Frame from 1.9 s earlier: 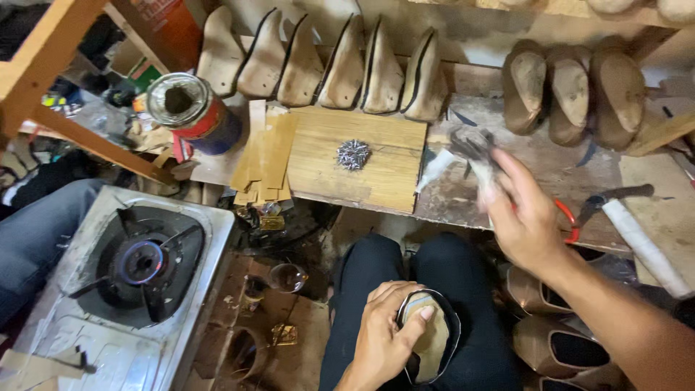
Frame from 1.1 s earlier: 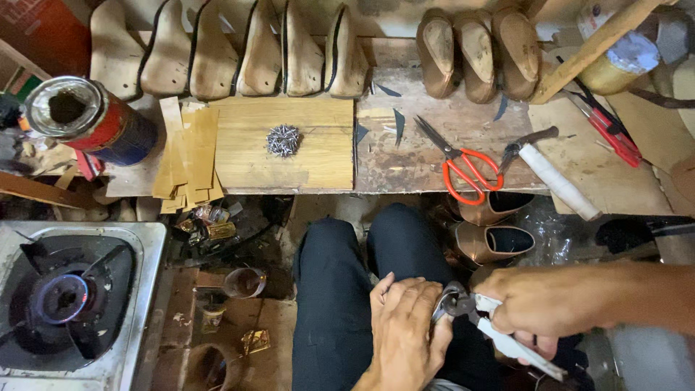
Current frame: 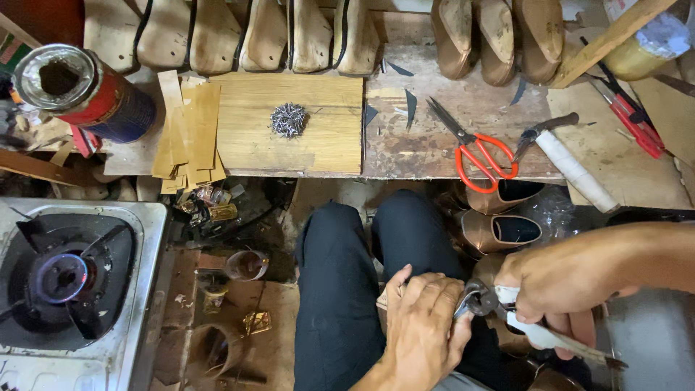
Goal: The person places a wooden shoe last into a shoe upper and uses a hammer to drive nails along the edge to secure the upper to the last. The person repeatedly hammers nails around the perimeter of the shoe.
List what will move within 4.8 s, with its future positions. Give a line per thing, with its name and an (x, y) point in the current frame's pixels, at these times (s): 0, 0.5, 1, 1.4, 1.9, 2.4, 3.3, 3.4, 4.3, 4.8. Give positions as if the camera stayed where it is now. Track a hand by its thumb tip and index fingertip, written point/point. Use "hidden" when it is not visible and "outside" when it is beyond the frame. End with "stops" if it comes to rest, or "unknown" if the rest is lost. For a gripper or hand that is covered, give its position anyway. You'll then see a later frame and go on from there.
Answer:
bronze shoe upper on wooden last: (456, 306) (443, 286) (408, 284) (412, 293) (404, 296) (406, 301) (403, 287) (402, 286) (411, 237) (379, 254)
lasting pliers with white-wrapped handles: (521, 317) (489, 289) (441, 265) (442, 274) (436, 281) (436, 278) (473, 296) (465, 284) (427, 337) (427, 337)
left hand: (467, 318)/(462, 282) (447, 298)/(446, 267) (407, 256)/(414, 227) (404, 266)/(418, 241) (410, 255)/(415, 250) (392, 267)/(400, 243) (385, 263)/(394, 228) (381, 268)/(390, 234) (331, 246)/(354, 209) (338, 253)/(350, 243)
right hand: (529, 317)/(519, 321) (484, 302)/(507, 312) (435, 278)/(442, 282) (440, 291)/(450, 298) (437, 296)/(446, 296) (427, 286)/(432, 299) (447, 289)/(444, 266) (445, 284)/(442, 261) (451, 279)/(457, 249) (436, 290)/(447, 265)

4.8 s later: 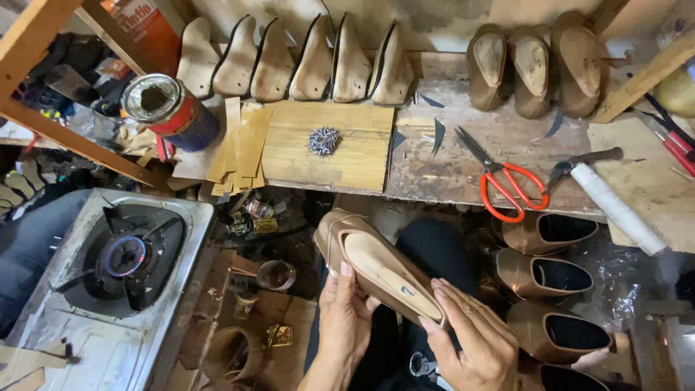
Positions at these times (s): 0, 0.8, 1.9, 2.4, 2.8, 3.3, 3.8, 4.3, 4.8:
bronze shoe upper on wooden last: (380, 269) (410, 329) (427, 329) (387, 262) (390, 270) (375, 259) (390, 260) stops
lasting pliers with white-wrapped handles: (428, 369) hidden hidden (461, 362) (457, 291) (441, 258) (458, 263) (493, 254) (448, 268)
left hand: (342, 265)/(357, 257) (381, 337)/(387, 320) (385, 338)/(402, 318) (418, 293)/(412, 257) (424, 289)/(411, 265) (417, 268)/(407, 249) (427, 282)/(421, 254) (429, 286)/(421, 259) (420, 276)/(414, 262)
right hand: (433, 312)/(444, 286) (449, 341)/(440, 330) (445, 338)/(439, 320) (459, 338)/(459, 324) (459, 298)/(452, 294) (434, 260)/(435, 250) (459, 279)/(464, 278) (476, 259)/(466, 268) (443, 281)/(450, 294)

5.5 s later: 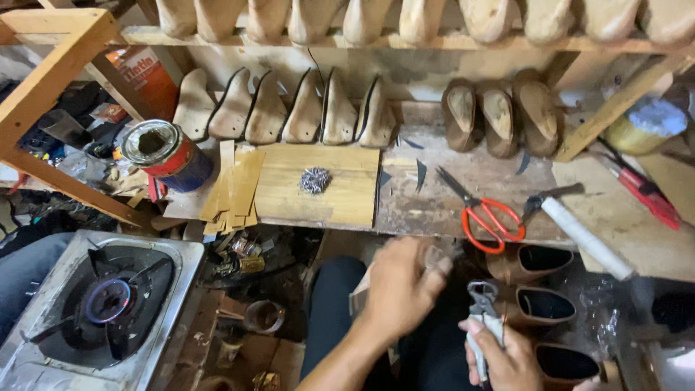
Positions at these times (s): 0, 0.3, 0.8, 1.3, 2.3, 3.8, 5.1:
bronze shoe upper on wooden last: (400, 282) (402, 289) (405, 297) (405, 293) (397, 271) (394, 271) (389, 307)
lasting pliers with white-wrapped handles: (483, 324) (429, 346) (410, 365) (400, 348) (406, 327) (392, 312) (456, 381)
left hand: (443, 272)/(428, 250) (365, 313)/(359, 287) (368, 352)/(371, 328) (362, 339)/(362, 316) (366, 318)/(369, 287) (360, 308)/(357, 269) (338, 290)/(348, 274)
right hand: (472, 325)/(462, 329) (425, 353)/(416, 349) (413, 378)/(404, 362) (396, 357)/(399, 333) (411, 343)/(405, 329) (396, 324)/(404, 323) (438, 363)/(449, 334)

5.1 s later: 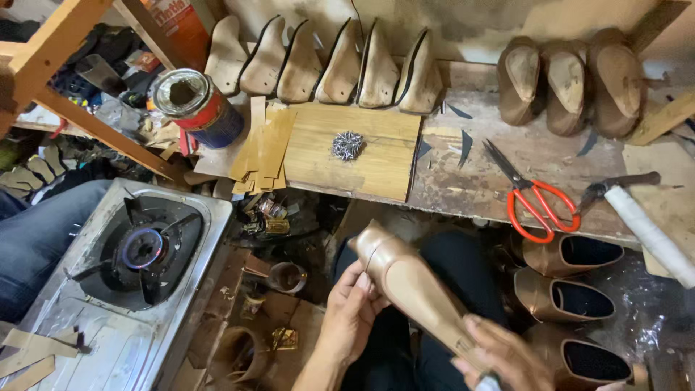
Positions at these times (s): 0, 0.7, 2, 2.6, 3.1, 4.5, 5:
bronze shoe upper on wooden last: (418, 293) (415, 325) (442, 347) (446, 355) (458, 358) (454, 356) (448, 359)
lasting pliers with white-wrapped handles: (484, 380) (506, 333) (487, 338) (495, 321) (511, 333) (509, 340) (487, 347)
left hand: (366, 271)/(377, 253) (420, 293)/(403, 257) (459, 309)/(459, 276) (464, 321)/(462, 280) (478, 315)/(472, 284) (477, 312)/(473, 290) (466, 311)/(467, 291)
right hand: (465, 357)/(483, 331) (488, 351)/(484, 332) (484, 351)/(485, 311) (515, 352)/(492, 300) (517, 356)/(501, 319) (509, 354)/(498, 319) (486, 361)/(487, 327)

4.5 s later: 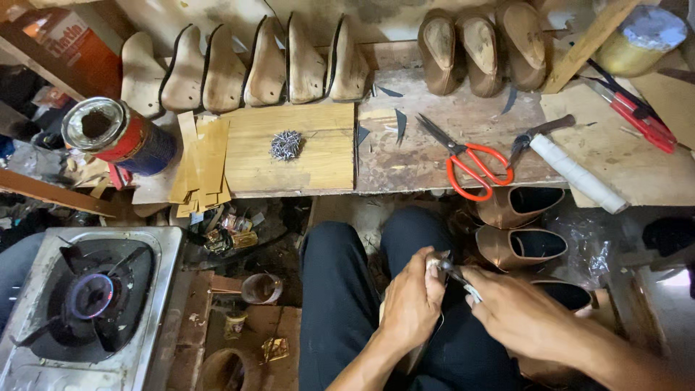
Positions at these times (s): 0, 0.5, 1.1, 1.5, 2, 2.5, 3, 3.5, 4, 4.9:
bronze shoe upper on wooden last: (421, 313) (417, 316) (423, 328) (426, 325) (428, 320) (413, 330) (402, 317) (398, 303) (398, 302) (393, 296)
lasting pliers with white-wrapped handles: (465, 285) (448, 296) (461, 304) (465, 313) (466, 308) (450, 312) (445, 359) (426, 344) stops
hammer with white-wrapped handle: (570, 167) (570, 167) (570, 167) (570, 167) (570, 167) (570, 167) (570, 167) (544, 153) (484, 265) (420, 270)
left hand: (433, 267)/(429, 248) (423, 269)/(424, 251) (430, 294)/(429, 260) (431, 283)/(431, 264) (431, 307)/(426, 271) (416, 277)/(424, 271) (392, 268)/(397, 250) (387, 253)/(380, 228) (387, 264)/(375, 226) (349, 228)/(393, 229)
right hand: (469, 298)/(456, 269) (452, 310)/(448, 279) (465, 315)/(455, 298) (461, 326)/(457, 309) (464, 327)/(468, 323) (447, 321)/(458, 322) (435, 361)/(434, 326) (545, 176)/(556, 143) (456, 289)/(462, 264) (425, 282)/(429, 265)

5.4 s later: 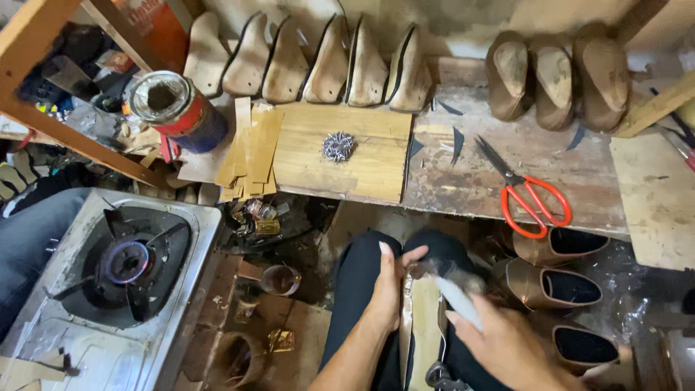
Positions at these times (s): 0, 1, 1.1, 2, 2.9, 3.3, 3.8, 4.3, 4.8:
bronze shoe upper on wooden last: (424, 328) (423, 327) (422, 325) (418, 337) (483, 367) (479, 366) (452, 338) (398, 300) (419, 313)
lasting pliers with white-wrapped handles: (445, 379) (445, 379) (445, 379) (435, 384) outside (525, 374) (498, 341) (420, 299) (467, 337)
hammer with white-wrapped handle: (458, 301) (564, 366) (467, 313) (618, 235) stops
left hand: (383, 245)/(428, 248) (382, 250)/(426, 250) (382, 249)/(426, 249) (410, 282)/(412, 273) (491, 379)/(483, 331) (489, 380)/(479, 332) (472, 348)/(450, 293) (385, 287)/(395, 253) (420, 327)/(415, 280)
right hand: (460, 323)/(472, 307) (489, 372)/(487, 352) (468, 341)/(473, 322) (457, 388)/(444, 369) outside outside/(513, 371) (506, 363)/(492, 315) (430, 320)/(419, 275) (484, 357)/(464, 344)

